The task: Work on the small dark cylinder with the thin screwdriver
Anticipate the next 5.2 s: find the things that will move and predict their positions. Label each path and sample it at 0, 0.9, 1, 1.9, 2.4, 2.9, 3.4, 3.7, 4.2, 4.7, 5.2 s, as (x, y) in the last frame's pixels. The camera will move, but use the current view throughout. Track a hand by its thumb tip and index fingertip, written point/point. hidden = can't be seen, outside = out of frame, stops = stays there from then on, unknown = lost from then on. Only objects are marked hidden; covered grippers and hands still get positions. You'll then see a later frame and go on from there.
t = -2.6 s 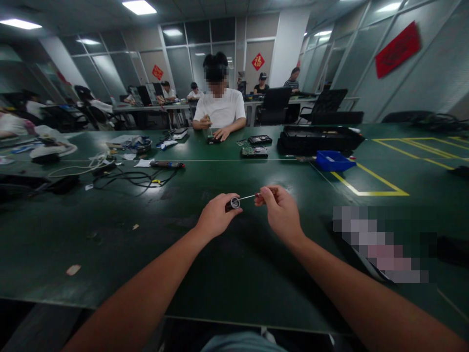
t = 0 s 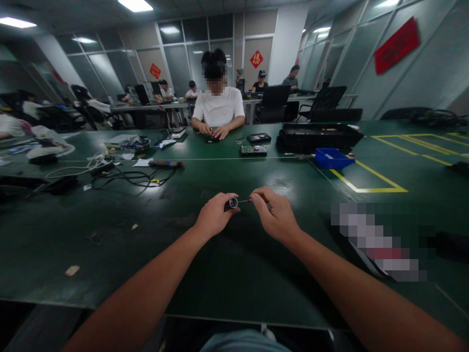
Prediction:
small round metal insert: (234, 202) (234, 206) (234, 208) (244, 216) (243, 213) (242, 209) (240, 207) (239, 205) (238, 202) (232, 199) (232, 199)
left hand: (238, 209)/(238, 197) (237, 213)/(239, 199) (237, 214)/(239, 200) (237, 216)/(240, 201) (234, 200)/(231, 196) (235, 206)/(233, 197) (244, 212)/(249, 202) (243, 213)/(249, 204) (239, 209)/(243, 201) (234, 206)/(236, 196) (234, 205)/(236, 195)
right hand: (253, 197)/(250, 200) (262, 186)/(258, 190) (260, 188)/(257, 191) (258, 190)/(257, 194) (252, 215)/(254, 217) (245, 211)/(243, 211) (246, 205)/(244, 201) (245, 205)/(246, 201) (253, 197)/(249, 191) (257, 194)/(258, 188) (254, 196)/(254, 190)

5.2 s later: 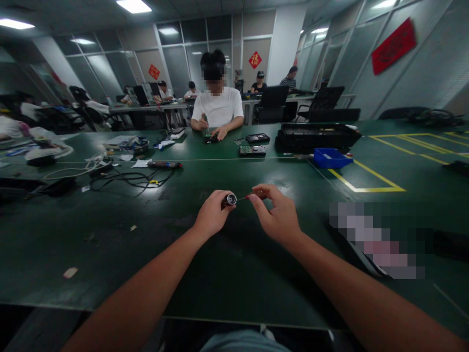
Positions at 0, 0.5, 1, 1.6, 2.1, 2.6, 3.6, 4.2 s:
right hand: (252, 196)/(252, 190) (255, 193)/(255, 187) (249, 196)/(261, 202) (248, 199)/(249, 195) (252, 198)/(247, 194) (266, 180)/(262, 186) (260, 217)/(268, 220) (254, 224)/(249, 228)

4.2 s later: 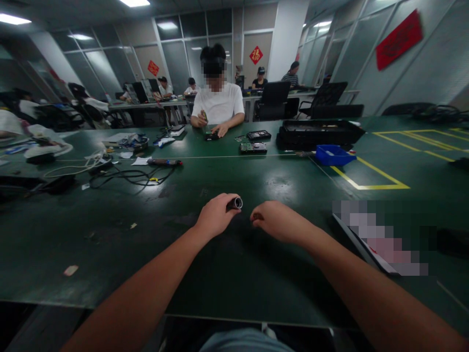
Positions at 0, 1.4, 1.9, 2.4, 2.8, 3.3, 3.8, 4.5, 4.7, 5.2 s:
thin screwdriver: hidden (253, 201) (257, 190) (256, 194) (256, 194) (255, 197) (256, 195) (259, 191) (258, 192) (257, 196)
right hand: (256, 222)/(251, 226) (251, 190)/(249, 198) (262, 185)/(256, 183) (254, 189)/(257, 194) (256, 193)/(252, 191) (257, 192)/(249, 187) (257, 191)/(253, 182) (268, 182)/(263, 185) (264, 184)/(260, 186) (252, 190)/(262, 200)

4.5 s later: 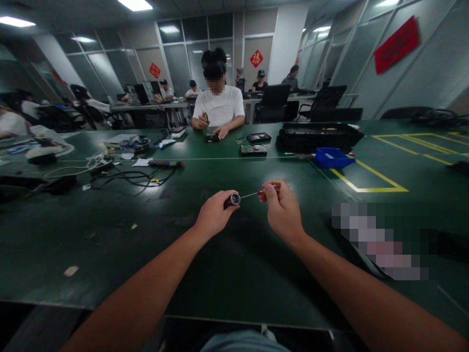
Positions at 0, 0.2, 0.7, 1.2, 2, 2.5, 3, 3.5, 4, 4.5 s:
right hand: (268, 184)/(263, 187) (265, 187)/(260, 188) (252, 192)/(262, 202) (250, 196)/(259, 202) (257, 195)/(251, 191) (268, 182)/(264, 187) (265, 183)/(262, 188) (252, 191)/(262, 200) (260, 190)/(255, 189) (272, 180)/(268, 186)

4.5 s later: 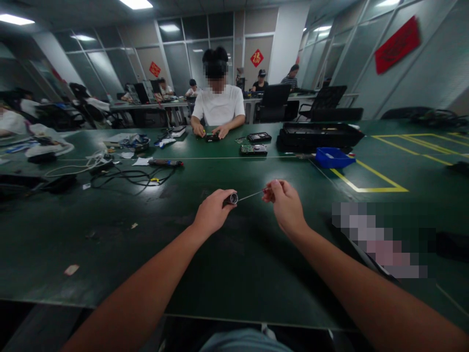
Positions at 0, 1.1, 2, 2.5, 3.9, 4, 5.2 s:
small dark cylinder with silver rim: (231, 199) (231, 202) (232, 198) (232, 202) (231, 201) (231, 201) (238, 208)
thin screwdriver: (263, 192) (259, 197) (260, 190) (261, 191) (249, 215) (250, 216) (256, 202)
left hand: (233, 205)/(237, 193) (236, 208)/(239, 196) (235, 203)/(240, 191) (235, 208)/(240, 195) (235, 206)/(236, 195) (235, 206)/(236, 195) (244, 214)/(249, 203)
right hand: (272, 179)/(268, 185) (253, 190)/(264, 203) (268, 180)/(264, 187) (266, 182)/(263, 187) (247, 221)/(244, 220) (247, 221)/(243, 220) (246, 203)/(246, 198)

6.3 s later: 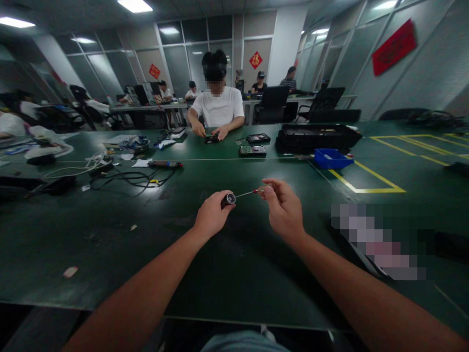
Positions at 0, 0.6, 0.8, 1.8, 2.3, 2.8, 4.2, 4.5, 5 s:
thin screwdriver: (257, 191) (255, 195) (256, 196) (254, 196) (264, 192) (257, 196) (250, 215) (251, 215) (252, 211)
right hand: (266, 187)/(263, 181) (257, 188)/(263, 200) (256, 190)/(264, 205) (256, 193)/(256, 187) (272, 181)/(269, 186) (262, 188)/(259, 190) (244, 219)/(244, 219) (243, 220)/(245, 221) (245, 215)/(242, 215)

